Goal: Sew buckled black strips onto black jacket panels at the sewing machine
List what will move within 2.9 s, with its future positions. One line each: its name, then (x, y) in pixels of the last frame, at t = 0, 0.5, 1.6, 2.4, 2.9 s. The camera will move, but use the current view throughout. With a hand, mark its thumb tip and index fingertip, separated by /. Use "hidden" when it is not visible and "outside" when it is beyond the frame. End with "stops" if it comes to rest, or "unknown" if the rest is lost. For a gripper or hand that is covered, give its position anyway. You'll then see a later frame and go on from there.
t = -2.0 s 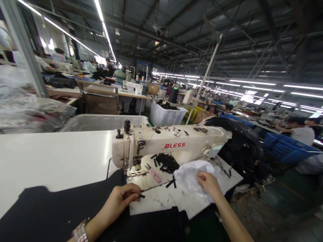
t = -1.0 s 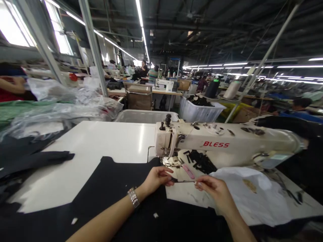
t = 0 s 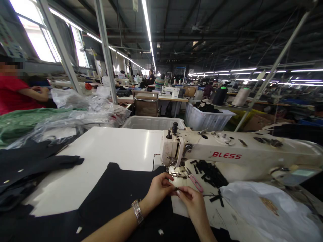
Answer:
left hand: (178, 187)/(172, 181) (178, 189)/(176, 190) (175, 197)/(173, 194) (174, 193)/(168, 188) (175, 191)/(175, 185)
right hand: (177, 189)/(177, 188) (176, 190)/(177, 192) (175, 194)/(180, 196) (177, 193)/(175, 193) (179, 191)/(179, 197)

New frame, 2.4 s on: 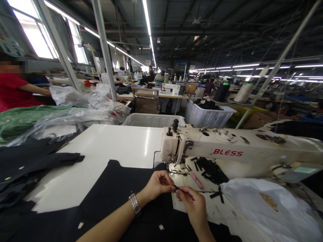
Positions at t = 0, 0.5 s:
left hand: (175, 190)/(169, 185) (175, 188)/(176, 182)

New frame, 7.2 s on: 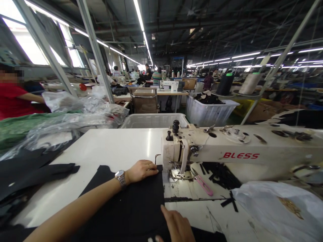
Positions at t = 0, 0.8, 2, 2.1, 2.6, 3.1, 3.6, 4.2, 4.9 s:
black jacket panel: (124, 218) (115, 108) hidden hidden hidden hidden hidden hidden hidden
black jacket panel: (20, 173) outside outside outside outside outside outside outside outside
short black strip: (228, 202) (228, 202) (228, 202) (228, 202) (228, 202) (228, 202) (221, 200) (187, 205) (187, 210)
left hand: (154, 173)/(157, 173) outside unknown

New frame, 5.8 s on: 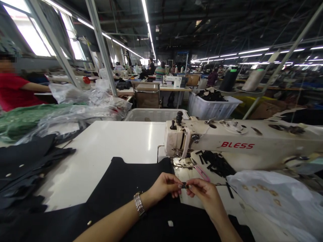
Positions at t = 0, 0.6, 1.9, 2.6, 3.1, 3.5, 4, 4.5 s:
black jacket panel: (131, 215) (131, 215) (131, 215) (131, 215) (135, 210) (138, 205) (141, 204) (141, 200)
short black strip: (183, 185) (182, 184) (180, 186) (180, 189) (171, 162) hidden hidden hidden
small gold buckle: (186, 186) (184, 183) (181, 187) (180, 189) hidden hidden hidden hidden
left hand: (184, 186)/(183, 188) (183, 186)/(183, 185) (181, 188)/(178, 187) (179, 190)/(179, 188) (170, 168)/(172, 169) (170, 166)/(168, 168) stops
right hand: (188, 185)/(187, 185) (184, 184)/(184, 184) (183, 190)/(181, 187) (183, 191)/(181, 193) (181, 208)/(179, 192) (181, 212)/(181, 198) (185, 211)/(182, 200) (185, 209)/(181, 201)

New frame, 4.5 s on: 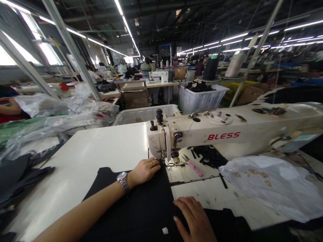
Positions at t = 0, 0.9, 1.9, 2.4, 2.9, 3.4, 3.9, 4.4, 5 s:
black jacket panel: (124, 218) (126, 215) (125, 216) (127, 215) (127, 216) (124, 218) (113, 222) outside (105, 100)
black jacket panel: (10, 175) (10, 175) (10, 175) (10, 175) (10, 175) (10, 175) (10, 175) (10, 175) outside
left hand: (158, 169)/(160, 169) (159, 166)/(162, 165) (158, 166)/(163, 165) (157, 166)/(163, 165) (158, 165)/(162, 164) (159, 165)/(162, 164) (150, 166)/(154, 165) (93, 162)/(100, 161) outside
right hand: (178, 213)/(174, 205) (176, 214)/(173, 205) (177, 215)/(172, 205) (179, 214)/(173, 207) (180, 214)/(173, 207) (180, 214)/(173, 207) (163, 208)/(165, 197) (87, 216)/(110, 223) (111, 91)/(124, 89)

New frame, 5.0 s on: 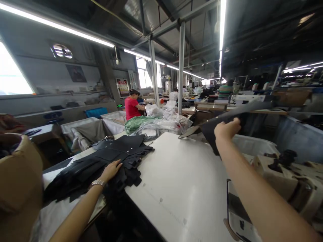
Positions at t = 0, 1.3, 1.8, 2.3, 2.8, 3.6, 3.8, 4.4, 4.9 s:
black jacket panel: (103, 156) (161, 204) (192, 229) outside outside outside stops
right hand: (226, 119)/(234, 118) (211, 216)/(217, 201) outside outside outside outside outside unknown

